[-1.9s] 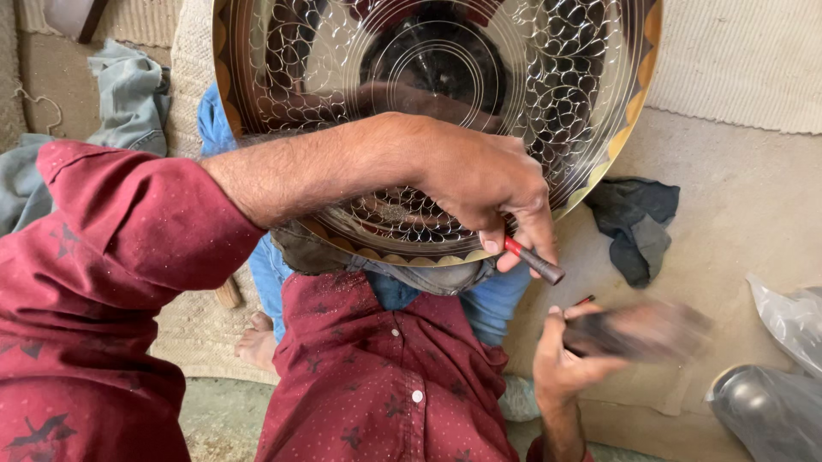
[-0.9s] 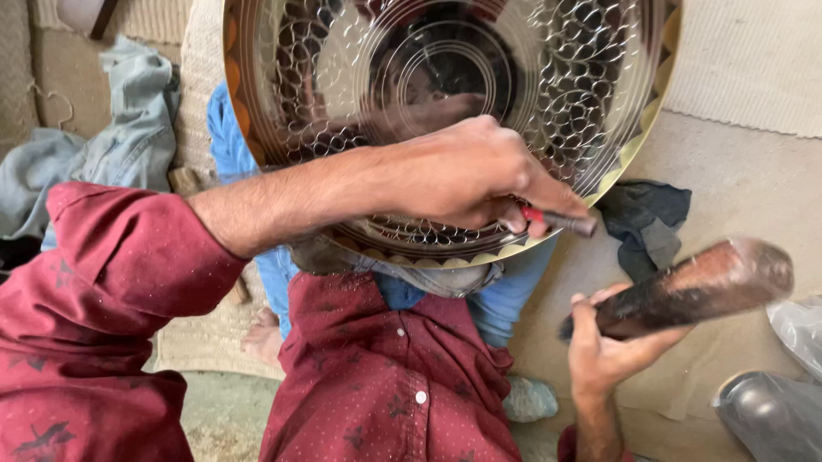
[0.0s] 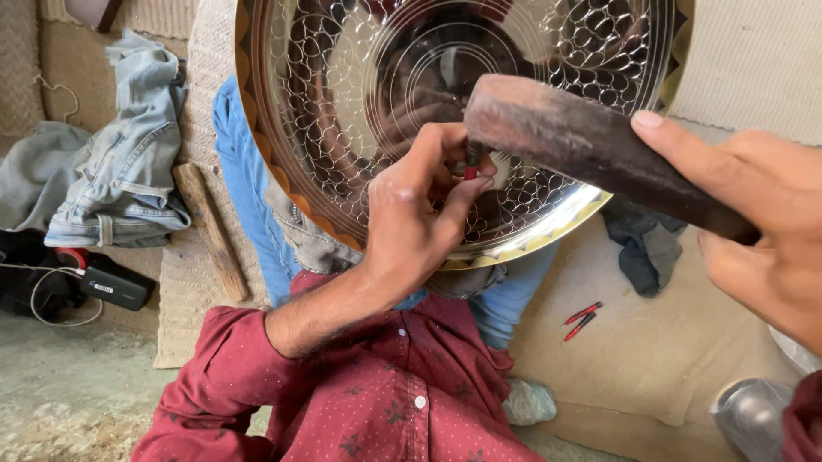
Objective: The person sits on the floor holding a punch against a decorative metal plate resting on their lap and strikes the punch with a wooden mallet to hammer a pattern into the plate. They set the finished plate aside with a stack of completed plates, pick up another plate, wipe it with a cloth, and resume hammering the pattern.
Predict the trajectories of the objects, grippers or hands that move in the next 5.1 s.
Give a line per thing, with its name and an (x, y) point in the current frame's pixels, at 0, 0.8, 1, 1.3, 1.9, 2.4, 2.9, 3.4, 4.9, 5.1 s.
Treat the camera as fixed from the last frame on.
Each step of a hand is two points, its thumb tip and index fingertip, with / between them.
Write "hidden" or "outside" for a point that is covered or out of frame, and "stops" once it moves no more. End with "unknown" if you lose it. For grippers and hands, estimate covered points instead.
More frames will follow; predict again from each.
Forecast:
metal punch with red band: (473, 159) (545, 186) (547, 200) (546, 240) (544, 248) (540, 224) (497, 160) (433, 152) hidden hidden
dark wooden mallet: (604, 151) (750, 276) (733, 321) (616, 278) (689, 357) (609, 254) (701, 140) (548, 103) hidden hidden
left hand: (473, 182)/(471, 135) (513, 216)/(575, 163) (515, 218)/(578, 183) (516, 251)/(592, 246) (508, 252)/(584, 268) (499, 228)/(582, 221) (477, 173)/(510, 131) (451, 175)/(427, 143) (241, 257)/(246, 253) (290, 230)/(295, 229)
right hand: (706, 210)/(665, 105) (665, 287)/(788, 262) (652, 300)/(763, 288) (579, 309)/(642, 306) (583, 309)/(683, 335) (595, 293)/(648, 268) (646, 231)/(719, 148) (725, 208)/(663, 90) (502, 249)/(535, 224) (506, 246)/(538, 220)

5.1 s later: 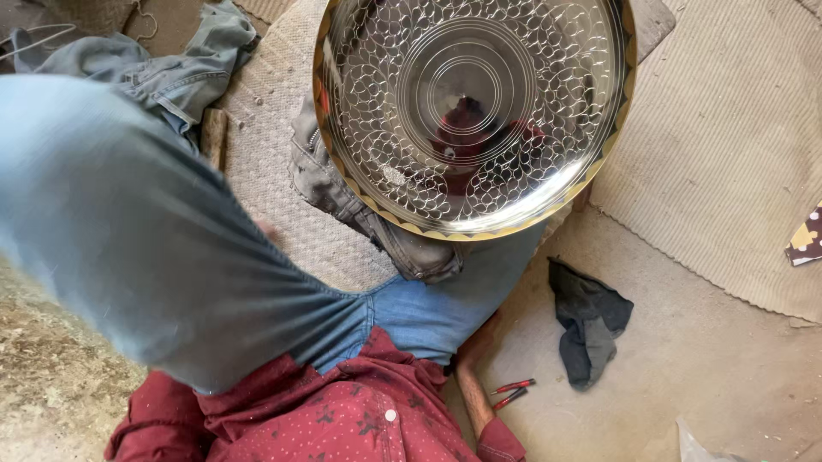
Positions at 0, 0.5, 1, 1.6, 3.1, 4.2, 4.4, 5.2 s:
engraved gold-rimmed metal plate: (470, 90) (470, 90) (470, 90) (470, 90) (470, 90) (487, 129) (491, 127) (475, 84)
braided rope: hidden hidden hidden hidden hidden (545, 58) (563, 77) (552, 70)
left hand: (277, 217)/(281, 219) (276, 248)/(277, 256) (260, 248)/(259, 260) (281, 249)/(278, 266) outside/(432, 7) outside outside outside
right hand: (466, 303)/(500, 290) (472, 313)/(504, 303) (478, 313)/(507, 309) (487, 319)/(511, 314) (558, 185)/(578, 184) (611, 228)/(613, 220) (597, 230)/(598, 220) (622, 212)/(651, 191)

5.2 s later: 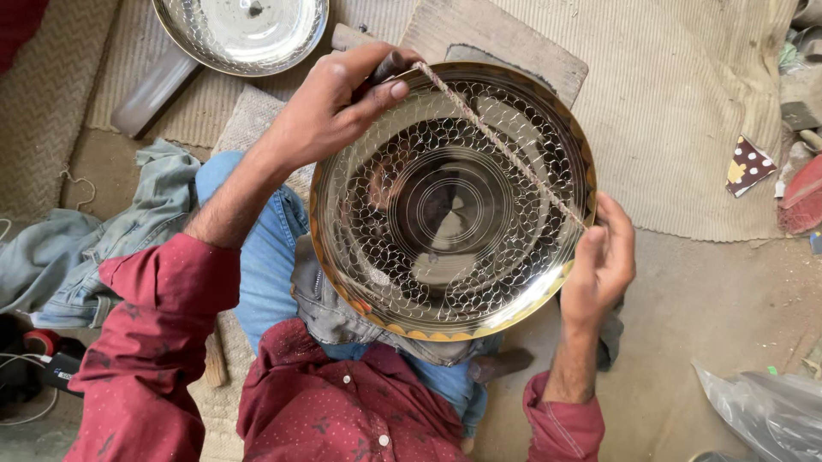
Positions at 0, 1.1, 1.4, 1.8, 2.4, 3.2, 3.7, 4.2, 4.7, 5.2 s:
metal punch with red band: (384, 69) (475, 271) (447, 233) (447, 246) (431, 253) (422, 256) (433, 253) (472, 268) (491, 303) (493, 327)
dark wooden mallet: (501, 364) (501, 364) (495, 367) (616, 377) (659, 300) (619, 195) (544, 221) (555, 268) (590, 325) (566, 352)
left hand: (404, 89)/(409, 66) (457, 283)/(474, 259) (444, 266)/(453, 213) (450, 274)/(453, 226) (442, 278)/(430, 233) (436, 277)/(416, 239) (440, 275)/(429, 236) (451, 282)/(481, 247) (470, 317)/(517, 294) (467, 331)/(527, 327)
right hand: (595, 228)/(611, 200) (533, 366)/(530, 331) (507, 372)/(509, 343) (530, 347)/(560, 332) (576, 360)/(629, 304) (580, 295)/(661, 206) (576, 302)/(553, 210) (587, 335)/(589, 256) (556, 370)/(604, 336) (526, 379)/(579, 355)

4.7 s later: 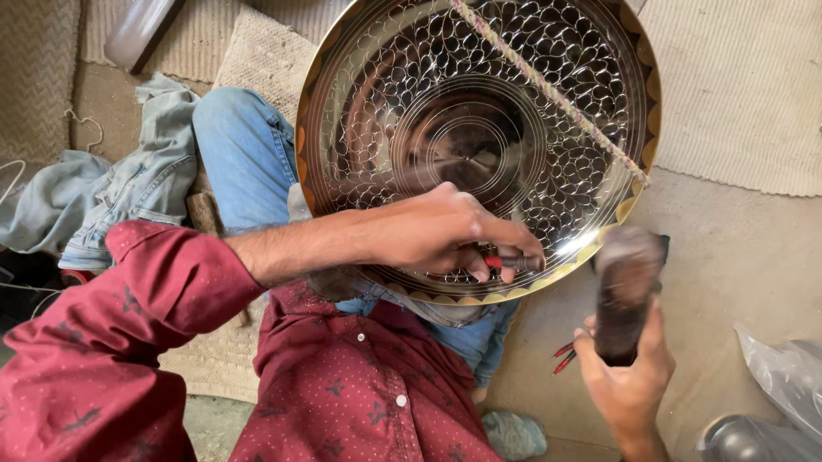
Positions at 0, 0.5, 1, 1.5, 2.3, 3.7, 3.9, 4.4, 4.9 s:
metal punch with red band: (511, 262) (512, 288) (506, 294) (502, 241) (452, 201) (516, 272) (512, 282) (512, 247) (440, 202)
dark wooden mallet: (625, 293) (592, 319) (602, 360) (573, 263) (553, 190) (600, 305) (669, 383) (612, 284) (551, 210)
left hand: (487, 276)/(543, 253) (483, 290)/(550, 289) (476, 286)/(548, 308) (477, 253)/(521, 221) (454, 218)/(449, 175) (485, 268)/(552, 269) (479, 271)/(549, 294) (469, 246)/(539, 232) (451, 211)/(444, 173)
right hand: (580, 332)/(639, 300) (546, 338)/(607, 318) (550, 340)/(580, 340) (585, 317)/(629, 268) (623, 263)/(601, 167) (558, 328)/(628, 310) (566, 341)/(657, 354) (563, 316)/(631, 283) (619, 276)/(599, 190)

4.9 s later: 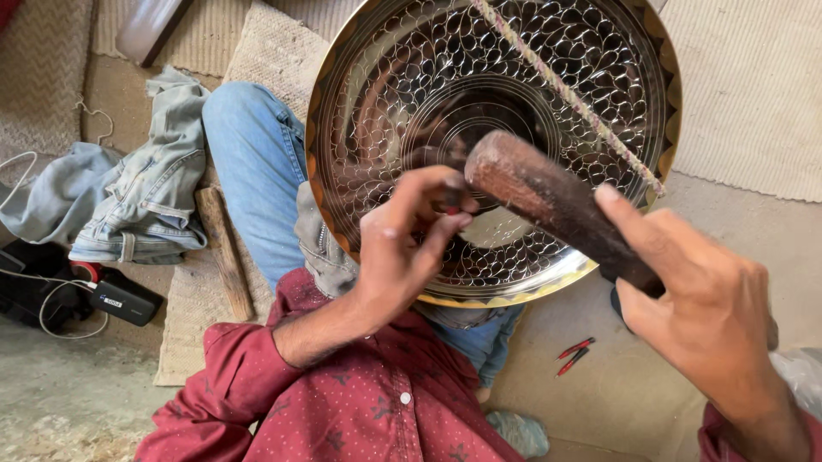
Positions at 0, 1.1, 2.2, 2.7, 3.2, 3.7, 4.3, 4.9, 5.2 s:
metal punch with red band: (450, 201) (519, 224) (504, 210) (471, 174) (549, 208) (554, 216) (552, 247) (540, 263) (537, 263)
dark wooden mallet: (563, 212) (614, 251) (593, 230) (598, 203) (643, 297) (723, 363) (652, 285) (644, 318) (595, 296)
left hand: (460, 211)/(455, 172) (496, 238)/(542, 205) (484, 220)/(522, 183) (474, 191)/(486, 148) (526, 236)/(574, 183) (526, 230)/(585, 194) (511, 248)/(588, 238) (512, 263)/(585, 268) (504, 264)/(573, 271)
right hand: (630, 280)/(612, 192) (611, 314)/(658, 247) (615, 282)/(675, 219) (618, 276)/(656, 204) (537, 306)/(594, 282) (653, 326)/(800, 349) (577, 318)/(660, 282) (562, 325)/(644, 308) (566, 330)/(618, 309)

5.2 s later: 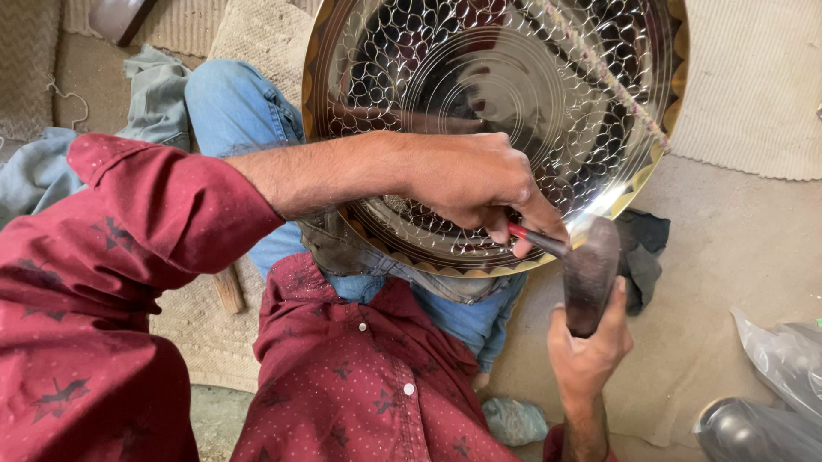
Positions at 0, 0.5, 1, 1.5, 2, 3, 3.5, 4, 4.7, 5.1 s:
metal punch with red band: (537, 239) (568, 184) (566, 211) (559, 234) (551, 189) (462, 173) (450, 163) (491, 168) (540, 208) (486, 164)
dark wooden mallet: (591, 276) (632, 272) (626, 256) (671, 287) (619, 202) (583, 160) (589, 128) (598, 165) (654, 230) (595, 160)
left hand: (504, 242)/(573, 245) (539, 207)/(605, 164) (538, 222)/(609, 195) (521, 236)/(600, 232) (515, 199)/(565, 166) (472, 186)/(460, 153) (471, 179)/(446, 150) (493, 173)/(500, 133) (521, 220)/(569, 186) (477, 187)/(484, 147)
right hand: (563, 311)/(615, 286) (564, 304)/(654, 282) (605, 310)/(655, 281) (570, 304)/(684, 285) (615, 268)/(667, 204) (707, 231)/(638, 135) (727, 185)/(673, 94) (701, 230)/(658, 128) (630, 281)/(691, 233) (672, 233)/(677, 142)

